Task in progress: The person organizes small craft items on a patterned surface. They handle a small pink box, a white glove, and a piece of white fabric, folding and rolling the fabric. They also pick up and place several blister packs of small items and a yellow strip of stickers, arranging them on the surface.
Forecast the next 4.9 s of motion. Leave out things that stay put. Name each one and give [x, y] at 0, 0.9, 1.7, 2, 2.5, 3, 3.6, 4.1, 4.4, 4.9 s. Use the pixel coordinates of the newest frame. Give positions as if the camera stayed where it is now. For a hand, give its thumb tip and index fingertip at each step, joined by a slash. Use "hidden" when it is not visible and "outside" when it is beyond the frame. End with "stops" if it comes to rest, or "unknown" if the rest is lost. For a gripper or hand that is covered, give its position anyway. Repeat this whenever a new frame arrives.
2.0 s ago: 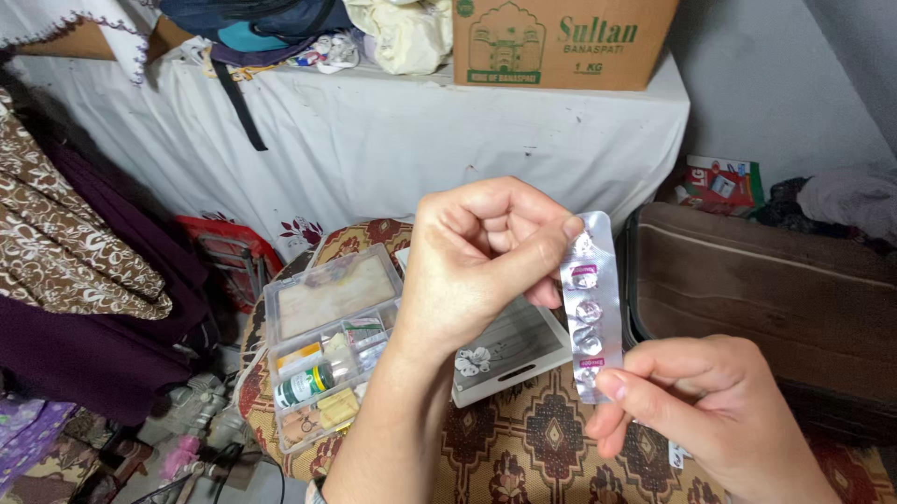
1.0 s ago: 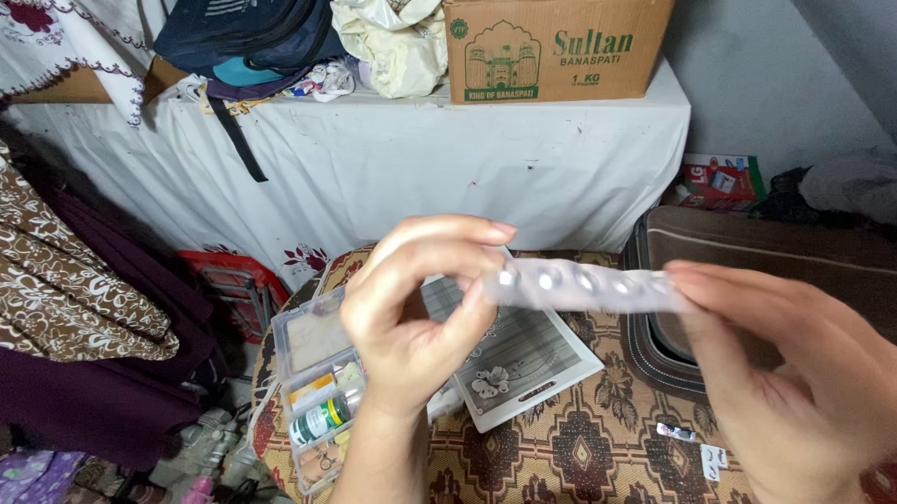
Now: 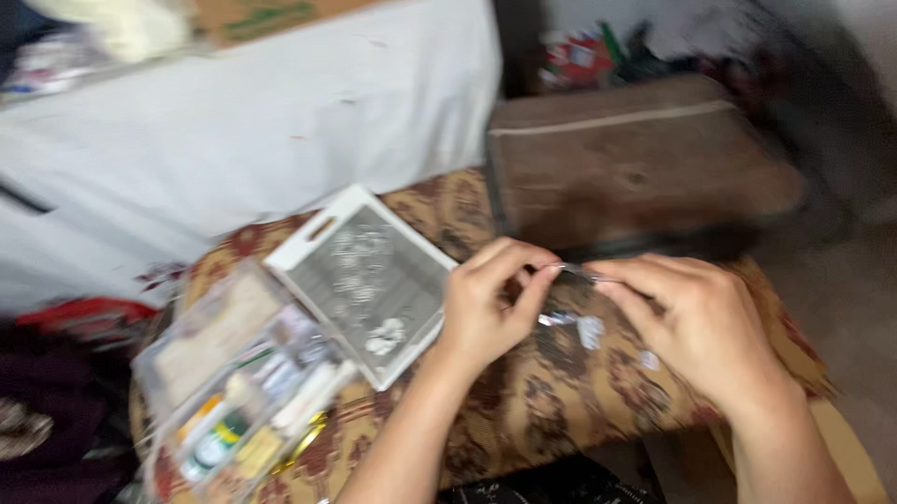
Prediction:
long silver blister strip with purple labels: [576, 273] [780, 469] hidden hidden hidden hidden hidden hidden hidden hidden
L-shaped silver blister pack piece: [590, 332] [590, 332] [590, 332] [590, 332] [591, 357] [576, 337] [467, 254] [439, 291] [427, 312] [411, 307]
pale yellow swing bin lid: hidden [801, 432] [851, 414] [819, 445] stops
left hand: [551, 271]/[549, 264] [750, 395]/[745, 348] [757, 398]/[751, 349] [717, 364]/[718, 346] [555, 359]/[559, 353] [552, 342]/[554, 330] [435, 258]/[434, 248] [374, 299]/[370, 263] [360, 314]/[352, 294] [355, 321]/[342, 294]
right hand: [602, 291]/[600, 265] [791, 465]/[781, 462] [845, 374]/[846, 368] [747, 314]/[741, 310] [610, 355]/[603, 346] [591, 339]/[584, 332] [523, 266]/[502, 221] [532, 269]/[508, 242] [528, 257]/[496, 263] [512, 285]/[498, 238]

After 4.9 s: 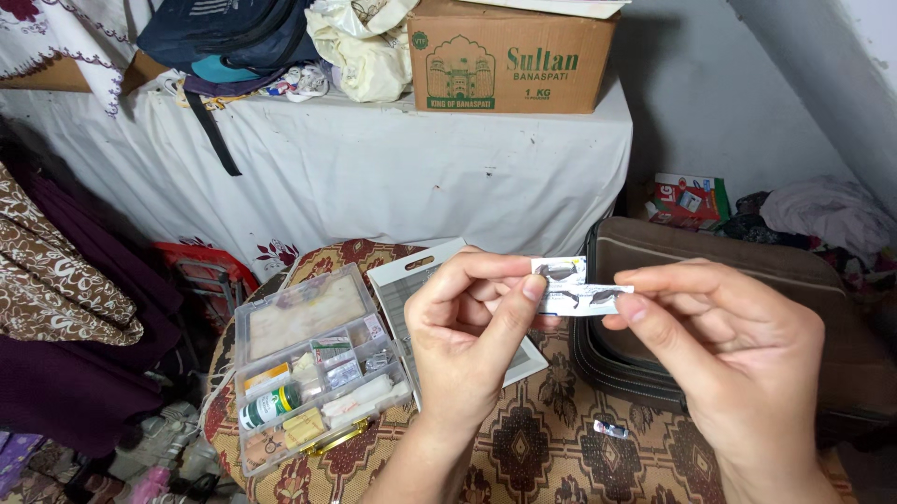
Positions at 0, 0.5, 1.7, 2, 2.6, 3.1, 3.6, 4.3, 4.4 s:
L-shaped silver blister pack piece: [575, 287] [640, 322] outside outside hidden hidden hidden hidden hidden
small blue and white blister pack piece: [610, 428] [610, 428] [610, 428] [610, 428] [610, 428] [610, 428] [597, 433] [574, 445] [559, 419]
left hand: [535, 284]/[531, 266] [586, 335]/[584, 331] outside outside outside outside [566, 445]/[581, 422] [559, 450]/[562, 441] [546, 421]/[549, 412]
right hand: [631, 304]/[631, 272] [681, 316]/[701, 327] outside outside outside outside [606, 447]/[602, 423] [576, 451]/[576, 436] [568, 421]/[568, 409]

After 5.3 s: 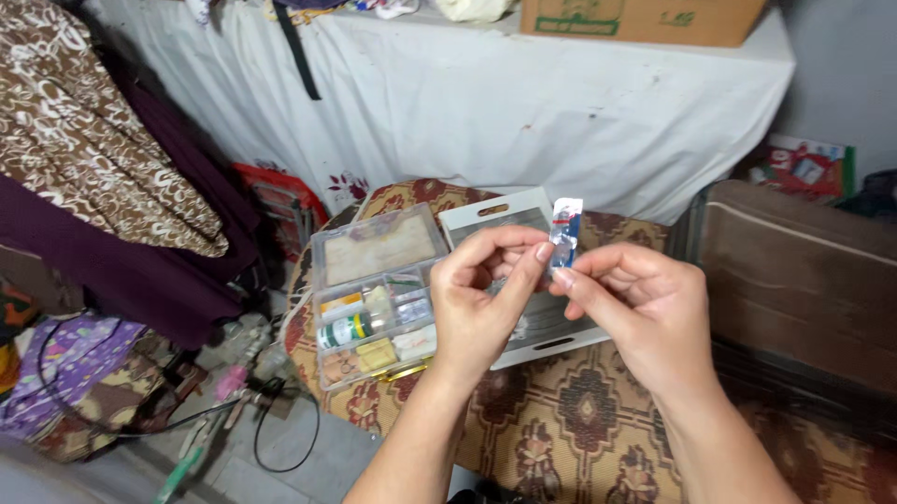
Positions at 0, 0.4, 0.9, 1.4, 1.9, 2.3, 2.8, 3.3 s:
small blue and white blister pack piece: [565, 235] [521, 309] [541, 325] [533, 313] stops
left hand: [540, 255]/[540, 242] [451, 301]/[451, 293] [344, 359]/[337, 345] [371, 361]/[328, 333] [378, 366]/[331, 334] stops
right hand: [567, 282]/[566, 274] [521, 325]/[525, 330] [529, 322]/[547, 322] [435, 359]/[453, 297] stops

